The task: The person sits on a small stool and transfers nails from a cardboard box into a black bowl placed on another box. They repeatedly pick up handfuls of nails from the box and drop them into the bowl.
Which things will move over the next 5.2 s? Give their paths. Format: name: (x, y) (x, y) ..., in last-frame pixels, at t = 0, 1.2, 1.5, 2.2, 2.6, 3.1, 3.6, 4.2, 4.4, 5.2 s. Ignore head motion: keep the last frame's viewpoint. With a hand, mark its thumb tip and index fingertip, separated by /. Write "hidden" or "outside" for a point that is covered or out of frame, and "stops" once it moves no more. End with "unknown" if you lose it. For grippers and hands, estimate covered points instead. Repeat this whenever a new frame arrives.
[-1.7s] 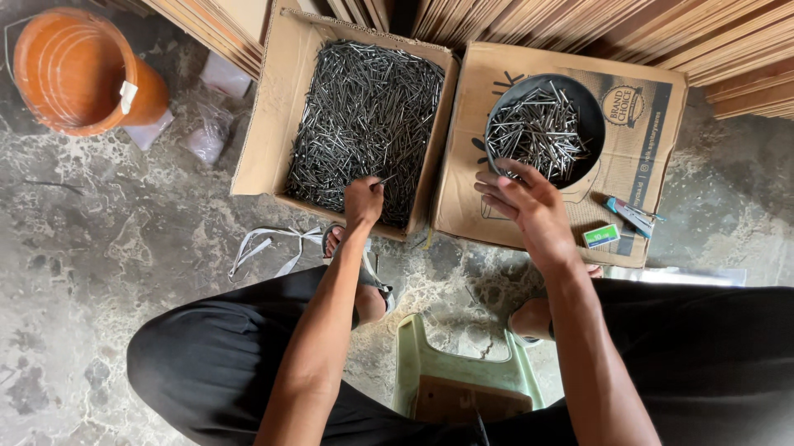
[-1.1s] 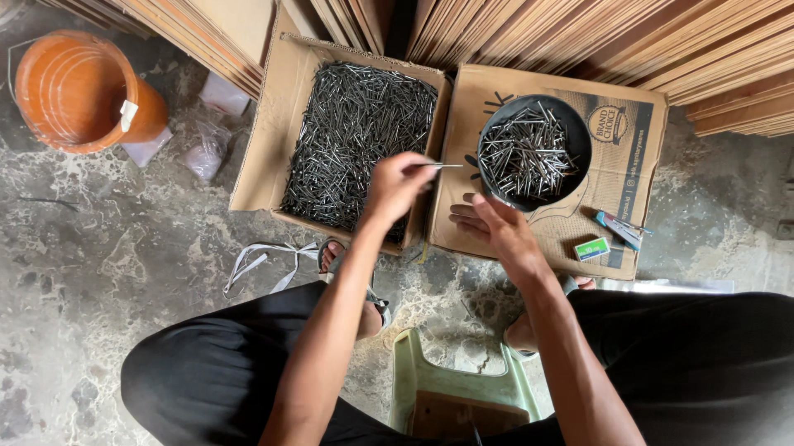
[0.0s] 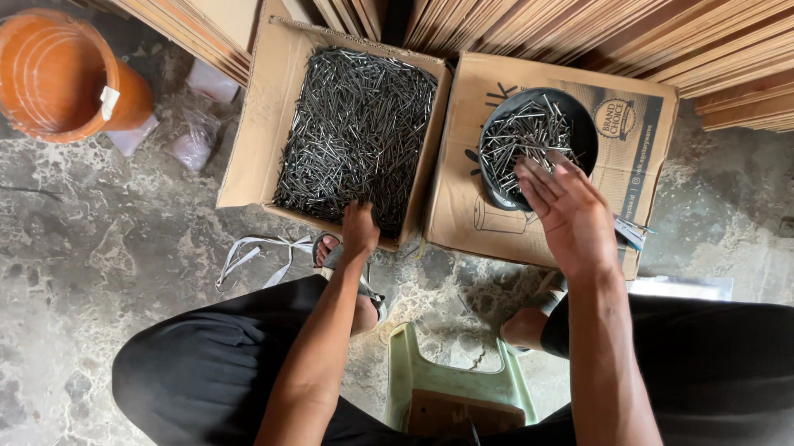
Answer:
small bunch of steel nails: hidden (373, 196) (385, 182) (479, 200) (538, 161) hidden hidden hidden hidden hidden
left hand: (373, 225)/(370, 208) (373, 198)/(374, 189) (381, 175)/(385, 176) (478, 196)/(477, 189) (394, 139)/(391, 138) (372, 223)/(377, 210) (383, 213)/(383, 205) (392, 222)/(389, 217) (381, 214)/(386, 202) (370, 172)/(364, 170)
right hand: (562, 168)/(549, 152) (529, 179)/(517, 162) (514, 187)/(505, 169) (492, 196)/(470, 201) (554, 166)/(551, 148) (539, 167)/(549, 139) (533, 173)/(537, 147) stops

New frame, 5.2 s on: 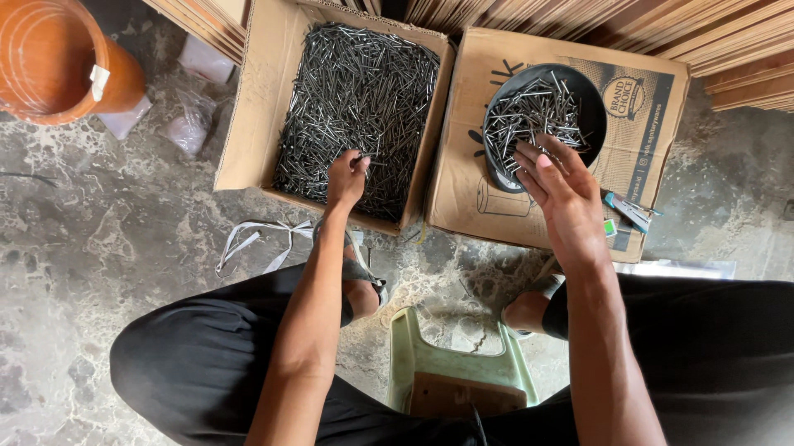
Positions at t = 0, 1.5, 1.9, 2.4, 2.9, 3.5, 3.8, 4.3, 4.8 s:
small bunch of steel nails: (366, 160) (560, 136) hidden hidden hidden hidden hidden hidden hidden
small bunch of steel nails: hidden hidden hidden hidden hidden (379, 185) (374, 180) (441, 159) hidden
left hand: (370, 158)/(364, 156) (397, 116)/(396, 98) (382, 216)/(389, 201) (388, 226)/(389, 208) (382, 208)/(384, 191) (383, 188)/(382, 183) (381, 182)/(376, 175) (439, 161)/(441, 145) (522, 246)/(539, 234)
right hand: (540, 157)/(538, 134) (590, 137)/(580, 128) (538, 154)/(527, 136) (549, 155)/(531, 143) (568, 154)/(549, 141) (569, 174)/(551, 162) (544, 182)/(529, 172) (498, 193)/(476, 195) (530, 183)/(511, 186)

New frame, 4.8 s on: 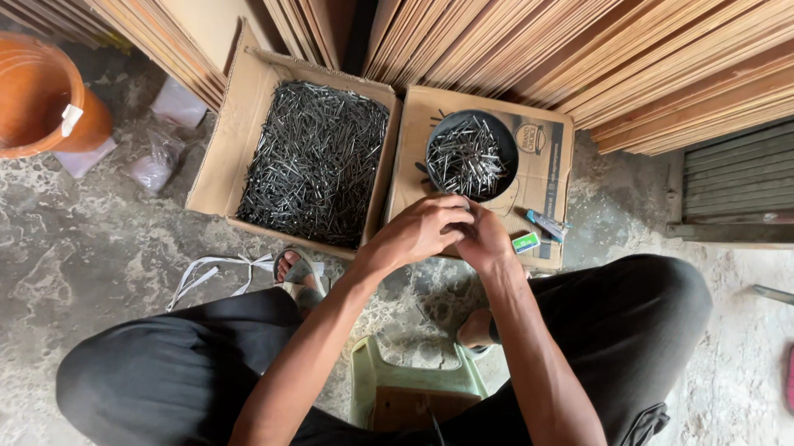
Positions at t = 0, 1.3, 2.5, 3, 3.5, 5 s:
small bunch of steel nails: hidden hidden (343, 188) (444, 186) (479, 169) hidden
left hand: (460, 235)/(473, 226) (322, 239)/(325, 226) (339, 186)/(333, 174) (439, 197)/(453, 181) (340, 161)/(345, 155) (319, 201)/(317, 199)
right hand: (464, 193)/(449, 195) (495, 163)/(514, 127) (455, 186)/(445, 166) (459, 179)/(444, 174) (509, 161)/(485, 172) (488, 169)/(472, 158)

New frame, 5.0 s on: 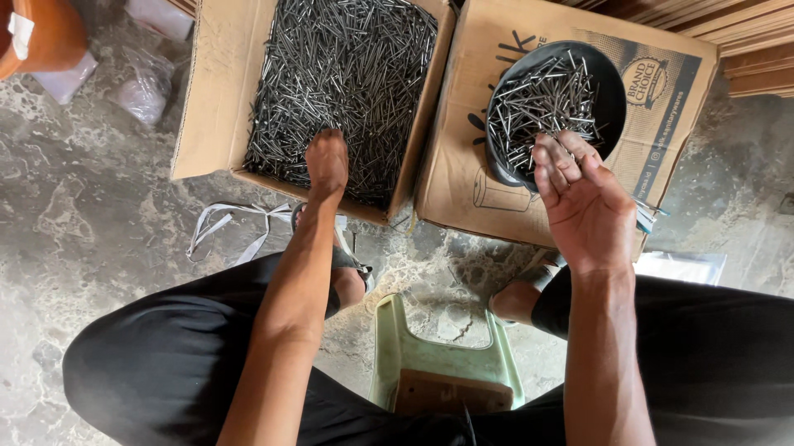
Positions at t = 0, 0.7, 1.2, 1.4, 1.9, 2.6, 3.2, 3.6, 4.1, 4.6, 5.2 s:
small bunch of steel nails: hidden hidden hidden hidden (359, 152) (532, 178) (619, 177) hidden hidden hidden hidden
left hand: (343, 143)/(341, 139) (358, 134)/(352, 132) (375, 146)/(368, 138) (378, 153)/(373, 145) (353, 143)/(354, 145) (520, 209)/(526, 190) (371, 174)/(369, 163) (372, 180)/(370, 168) (381, 169)/(389, 158) (379, 170)/(380, 165) (375, 140)/(369, 135)
right hand: (591, 160)/(565, 136) (583, 161)/(557, 137) (574, 161)/(549, 138) (575, 162)/(552, 136) (558, 177)/(531, 153) (555, 176)/(527, 167) (652, 165)/(617, 139) (601, 177)/(583, 148) (573, 164)/(559, 142) (589, 171)/(573, 146) (562, 200)/(546, 174)

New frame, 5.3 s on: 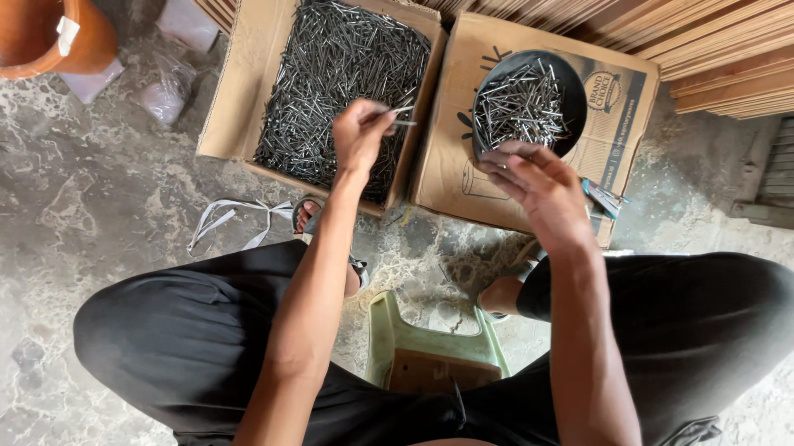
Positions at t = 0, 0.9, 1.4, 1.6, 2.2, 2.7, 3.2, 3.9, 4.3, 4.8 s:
small bunch of steel nails: (401, 115) (559, 126) hidden hidden hidden hidden hidden hidden hidden hidden
small bunch of steel nails: hidden hidden hidden hidden hidden hidden hidden (354, 132) (495, 168) (551, 121)
left hand: (394, 116)/(388, 109) (398, 115)/(398, 108) (358, 175)/(360, 170) (366, 181)/(364, 172) (364, 154)/(364, 139) (365, 146)/(370, 139) (375, 152)/(370, 148) (360, 133)/(360, 134) (496, 168)/(497, 164) (408, 108)/(401, 101)
right hand: (515, 161)/(502, 147) (604, 138)/(579, 128) (583, 135)/(577, 114) (576, 137)/(568, 116) (565, 133)/(558, 118) (561, 136)/(554, 120) (559, 141)/(548, 124) (513, 153)/(505, 140) (503, 153)/(492, 146) (573, 122)/(553, 121)

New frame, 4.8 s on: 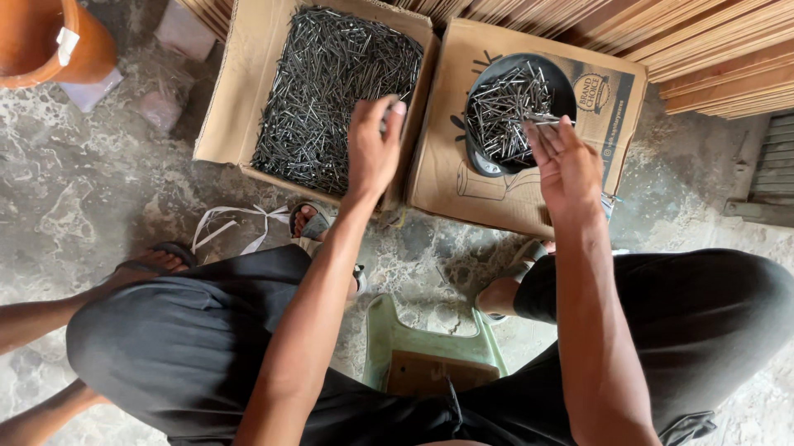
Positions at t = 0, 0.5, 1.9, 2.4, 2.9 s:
left hand: (403, 109)/(397, 103) (354, 114)/(354, 113) (359, 187)/(359, 179) (504, 119)/(497, 110) (408, 97)/(405, 92)
right hand: (565, 121)/(546, 120) (568, 130)/(559, 122) (538, 146)/(528, 135) (547, 131)/(530, 132) (585, 150)/(578, 139)

